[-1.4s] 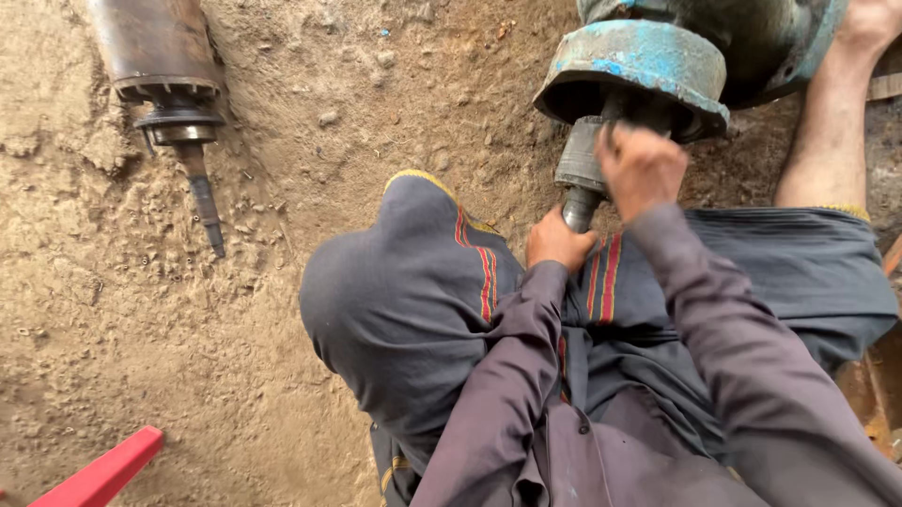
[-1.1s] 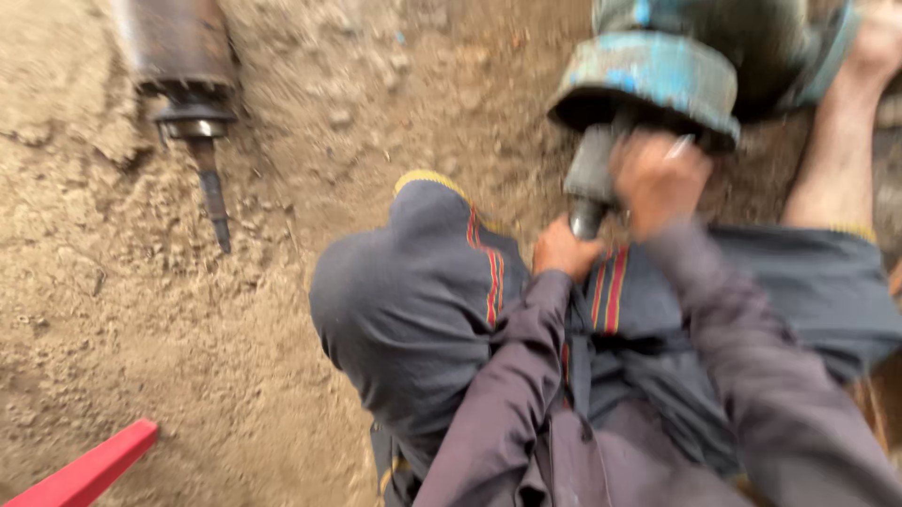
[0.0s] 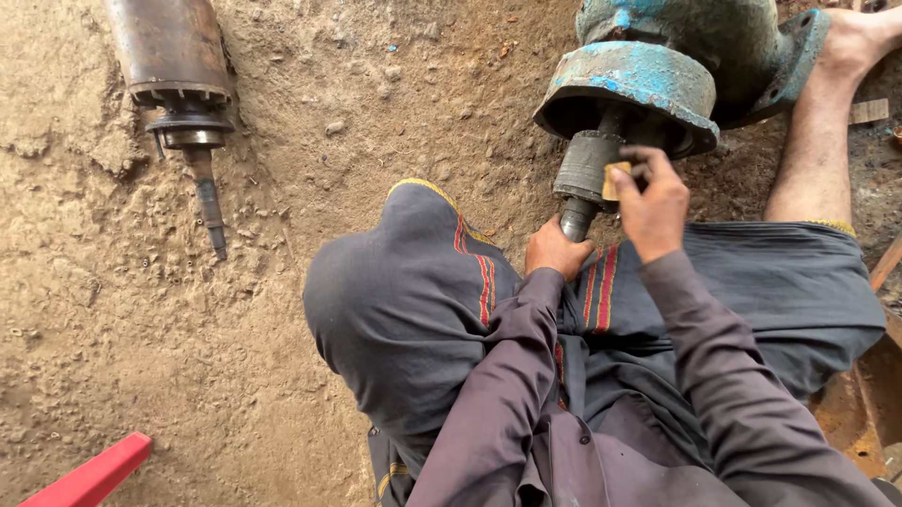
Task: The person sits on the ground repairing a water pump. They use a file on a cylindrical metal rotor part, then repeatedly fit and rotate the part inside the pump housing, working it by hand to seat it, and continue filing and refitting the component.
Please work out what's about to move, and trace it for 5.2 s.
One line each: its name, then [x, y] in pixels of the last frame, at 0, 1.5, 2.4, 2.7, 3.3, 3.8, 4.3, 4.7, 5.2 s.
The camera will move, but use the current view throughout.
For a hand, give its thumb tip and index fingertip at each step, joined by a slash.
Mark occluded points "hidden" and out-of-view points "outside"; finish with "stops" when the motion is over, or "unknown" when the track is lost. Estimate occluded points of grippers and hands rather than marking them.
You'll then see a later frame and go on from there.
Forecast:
left hand: [591, 242]/[568, 226] [593, 245]/[570, 227] [587, 225]/[571, 216] [587, 227]/[562, 213] [581, 221]/[568, 217] [585, 225]/[571, 223] [587, 229]/[566, 224] [582, 222]/[566, 222] [597, 239]/[571, 224]
right hand: [625, 173]/[634, 156] [626, 189]/[605, 162] [558, 216]/[592, 162] [557, 213]/[593, 155] [552, 205]/[591, 150] [547, 209]/[582, 152] [548, 202]/[583, 150] [553, 206]/[586, 147] [549, 210]/[573, 154]

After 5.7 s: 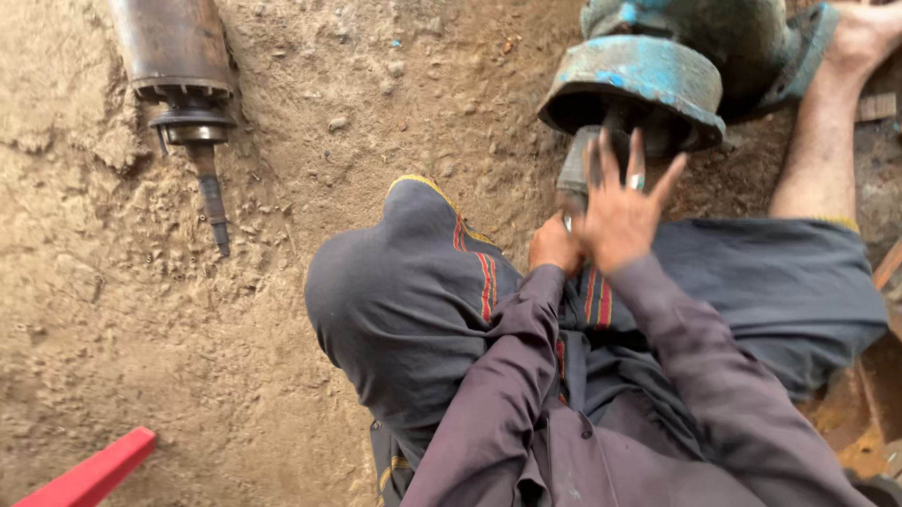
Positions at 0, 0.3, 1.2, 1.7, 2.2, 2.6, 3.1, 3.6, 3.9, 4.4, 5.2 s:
grey cylindrical rotor with shaft: [588, 165] [588, 160] [574, 157] [563, 153] [558, 142] [563, 142] [565, 145] [571, 141] [570, 137] [570, 145] [569, 145]
small piece of brown sandpaper: hidden hidden hidden [603, 141] [585, 138] [590, 139] stops
left hand: [585, 229]/[569, 214] [578, 217]/[565, 208] [583, 222]/[560, 217] [569, 200]/[564, 210] [540, 182]/[522, 183] [543, 179]/[524, 180] [551, 179]/[531, 178] [578, 194]/[537, 177] [572, 190]/[529, 176] [553, 177]/[534, 169] [554, 186]/[531, 169]
right hand: [558, 202]/[591, 145] [567, 200]/[603, 148] [583, 201]/[607, 154] [548, 188]/[582, 138] [558, 169]/[595, 142] [557, 169]/[586, 140] [570, 174]/[595, 140] [565, 170]/[595, 134] [553, 171]/[593, 141] stops

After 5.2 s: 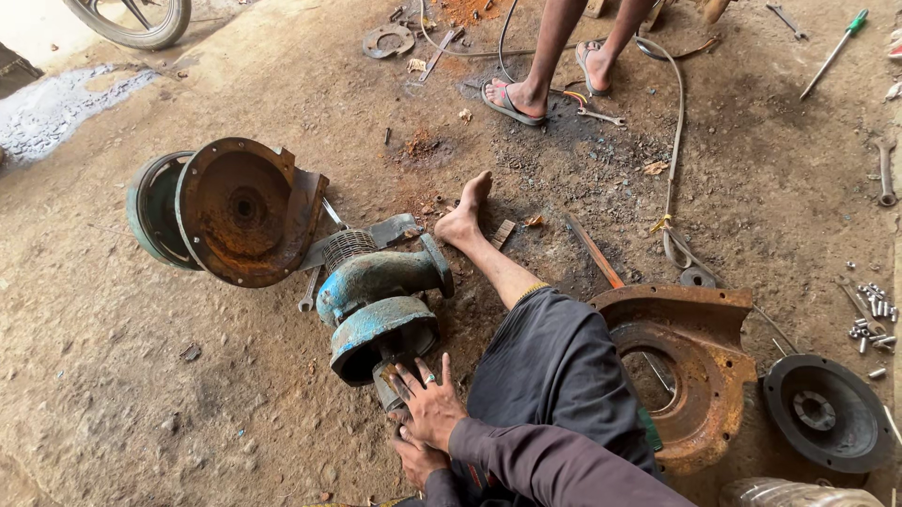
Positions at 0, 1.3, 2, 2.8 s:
right hand: [388, 415]/[393, 373] [386, 415]/[388, 372] [402, 402]/[394, 369] [406, 389]/[395, 361]

